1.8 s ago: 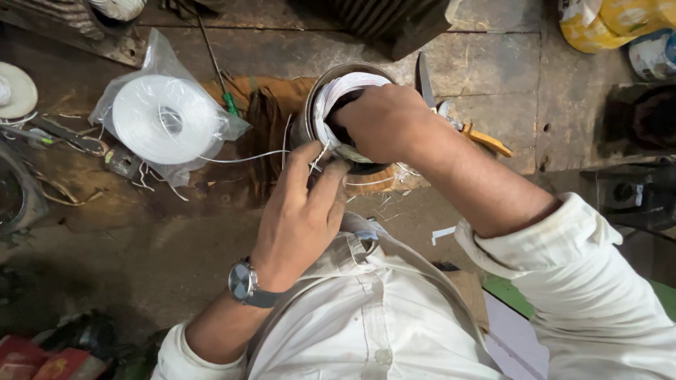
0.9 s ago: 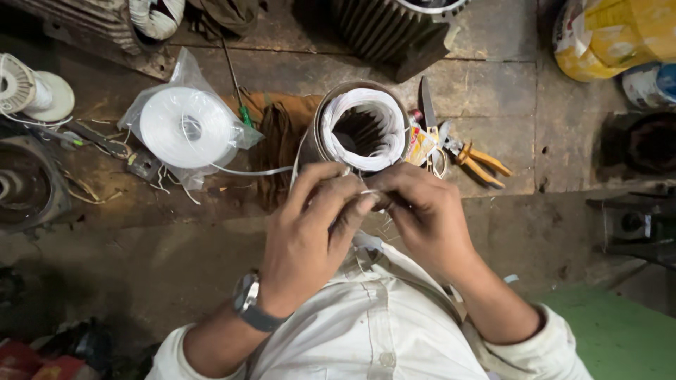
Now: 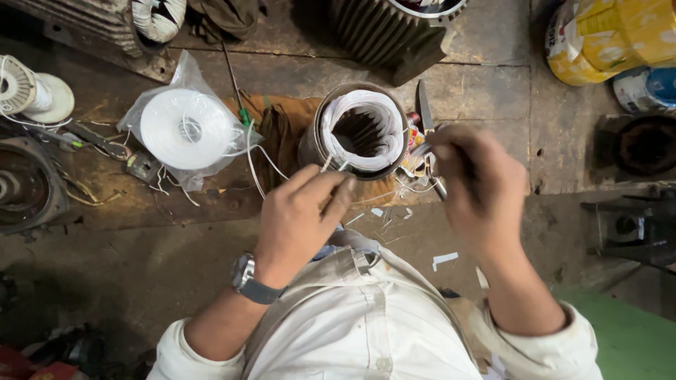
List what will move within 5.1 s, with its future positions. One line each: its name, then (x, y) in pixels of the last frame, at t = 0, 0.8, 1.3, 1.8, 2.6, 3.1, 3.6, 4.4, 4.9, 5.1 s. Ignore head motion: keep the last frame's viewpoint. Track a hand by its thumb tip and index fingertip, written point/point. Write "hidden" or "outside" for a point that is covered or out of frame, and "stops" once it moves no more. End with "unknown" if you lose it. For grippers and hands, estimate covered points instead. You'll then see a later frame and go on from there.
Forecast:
steel cylindrical stator with white windings: (358, 132) (358, 132) (358, 132) (358, 132) (383, 142) (379, 138) (376, 136) (358, 136) stops
white binding strip: (340, 168) (334, 166) (342, 167) (354, 192) (379, 243) (406, 218) (403, 215) (396, 221) (381, 204) (378, 200)
left hand: (348, 184)/(341, 181) (353, 187)/(349, 174) (367, 187)/(363, 179) (355, 204)/(343, 196) (389, 137)/(371, 134) (412, 165)/(383, 171) (391, 131)/(382, 143) (405, 246)/(390, 238) (392, 241)/(375, 215) (375, 240)/(363, 218)
right hand: (437, 146)/(435, 134) (371, 141)/(350, 139) (377, 156)/(363, 152) (363, 221)/(359, 210) (397, 304)/(396, 289) (408, 288)/(421, 278) (416, 281)/(423, 275) (434, 212)/(425, 213) (393, 225)/(375, 208) (404, 221)/(382, 184)

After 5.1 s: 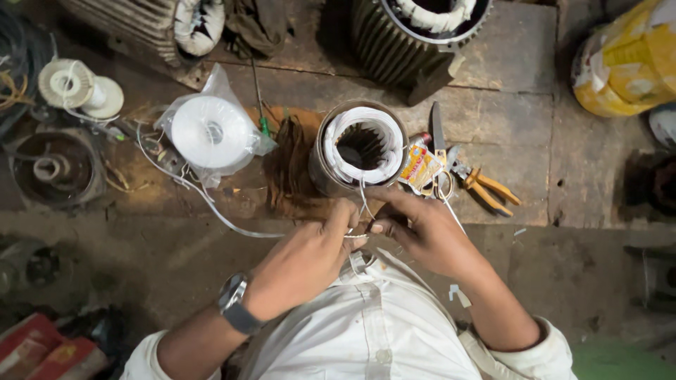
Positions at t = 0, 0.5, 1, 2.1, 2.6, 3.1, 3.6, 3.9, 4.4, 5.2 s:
white binding strip: (363, 206) (361, 191) (318, 183) (421, 201) (370, 220) (381, 241) (383, 250) (378, 239) (319, 235) (379, 280)
brass-handled scissors: (439, 151) (439, 151) (439, 151) (444, 150) (463, 166) (431, 208) (398, 189) (408, 187) (503, 164) (499, 164)
left hand: (355, 243)/(346, 221) (347, 209)/(347, 210) (315, 189)/(299, 188) (405, 201)/(422, 179) (369, 224)/(359, 224) (380, 252)/(372, 246) (382, 265)/(376, 258) (369, 261)/(361, 254) (318, 254)/(310, 242) (339, 238)/(358, 236)
right hand: (387, 229)/(369, 192) (376, 207)/(377, 195) (432, 165)/(435, 167) (444, 182)/(456, 173) (491, 187)/(481, 188) (466, 247)/(480, 227) (436, 234)/(442, 203) (448, 225)/(455, 211) (520, 180)/(525, 172) (432, 286)/(427, 281)

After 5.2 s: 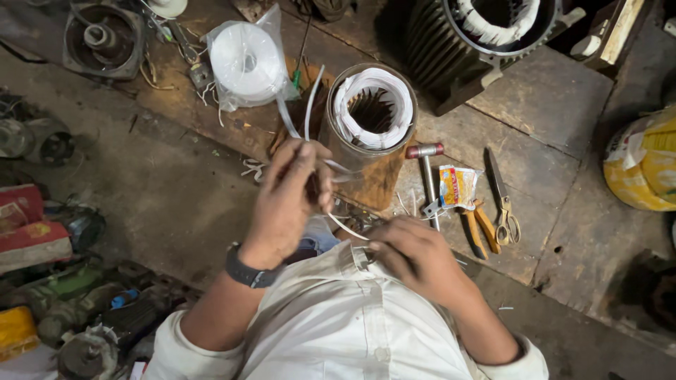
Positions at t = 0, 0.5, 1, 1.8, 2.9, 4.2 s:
white binding strip: (330, 214) (381, 181) (381, 177) (343, 168) (366, 178) (360, 227)
left hand: (306, 149)/(325, 158) (365, 194)/(368, 206) (369, 187)/(374, 190) (341, 169)/(348, 150) (352, 197)/(366, 205) (332, 152)/(357, 134)
right hand: (379, 249)/(377, 241) (486, 240)/(488, 231) (394, 257)/(386, 245) (355, 181)/(358, 184) (366, 197)/(359, 191) (459, 216)/(458, 206)

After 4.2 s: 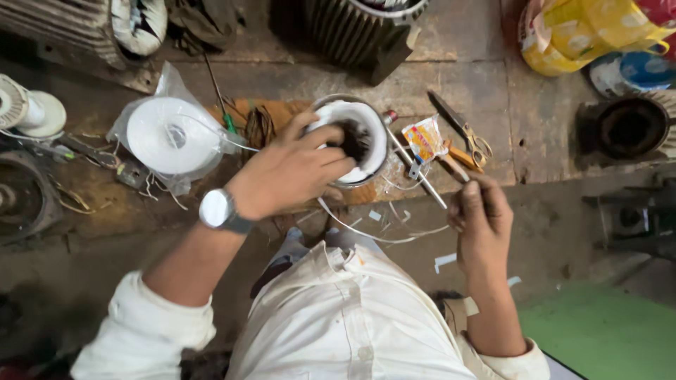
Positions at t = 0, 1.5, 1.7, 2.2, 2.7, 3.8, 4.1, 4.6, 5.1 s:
steel cylindrical stator with white windings: (344, 141) (363, 111) (352, 119) (339, 123) (333, 126) (370, 117) (381, 125) (391, 119) (374, 123)
white binding strip: (391, 241) (380, 140) (373, 146) (371, 152) (367, 149) (429, 147) (445, 157) (458, 150) (416, 158)
left hand: (335, 195)/(349, 168) (350, 146)/(353, 104) (338, 143)/(356, 118) (318, 159)/(331, 135) (307, 161)/(325, 139) (411, 143)/(429, 107) (432, 153)/(447, 123) (447, 144)/(452, 119) (396, 154)/(403, 132)
right hand: (470, 188)/(463, 179) (399, 135)/(380, 121) (384, 148)/(381, 132) (392, 126)/(357, 117) (375, 124)/(348, 120) (451, 128)/(431, 119) (470, 148)/(441, 127) (462, 132)/(447, 116) (433, 141)/(412, 126)

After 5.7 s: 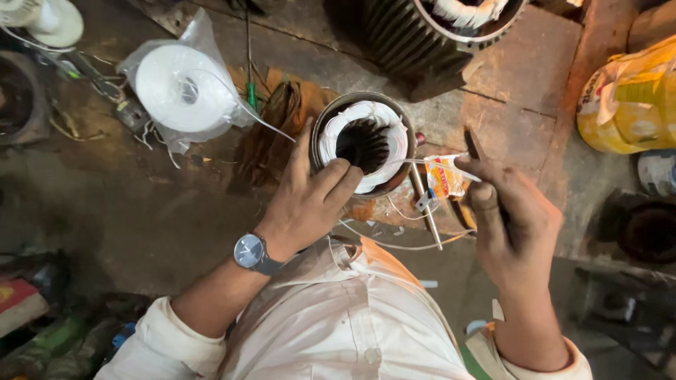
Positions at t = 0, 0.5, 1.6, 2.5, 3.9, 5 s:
white binding strip: (423, 161) (396, 187) (360, 125) (299, 119) (372, 251) (355, 261)
left hand: (343, 188)/(357, 167) (370, 197)/(367, 183) (314, 178)/(313, 145) (305, 174)/(308, 154) (345, 280)/(342, 270) (323, 266)/(329, 234)
right hand: (478, 187)/(470, 165) (424, 206)/(426, 184) (394, 151)/(380, 121) (383, 140)/(370, 133) (345, 289)/(352, 275) (481, 287)/(445, 285)

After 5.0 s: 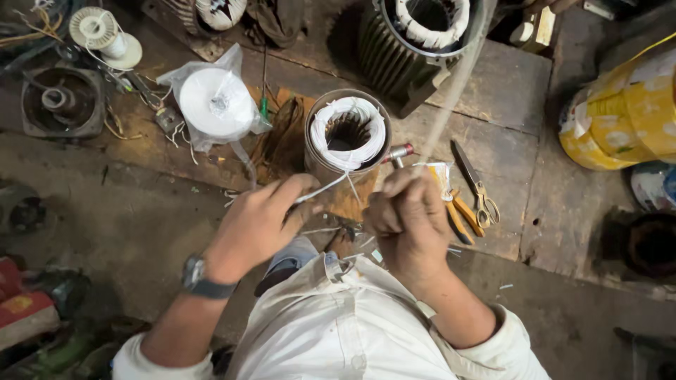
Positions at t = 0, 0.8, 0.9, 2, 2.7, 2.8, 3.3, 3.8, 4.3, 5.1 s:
white binding strip: (322, 189) (376, 199) (386, 195) (324, 141) (336, 166) (335, 166) (323, 140) (323, 152) (323, 157) (300, 182)
left hand: (301, 212)/(307, 182) (360, 201)/(344, 163) (359, 195)/(347, 174) (318, 156)/(314, 151) (315, 175)/(326, 161) (315, 175)/(325, 160) (316, 161)/(315, 148) (317, 146)/(313, 142) (313, 152)/(308, 151) (311, 126)/(308, 130)
right hand: (415, 189)/(389, 194) (443, 246)/(434, 233) (449, 232)/(440, 220) (398, 117)/(392, 103) (392, 155)/(374, 133) (383, 146)/(370, 122) (363, 119)/(349, 103) (353, 129)/(354, 132) (351, 138)/(353, 141) (347, 133)/(349, 135)

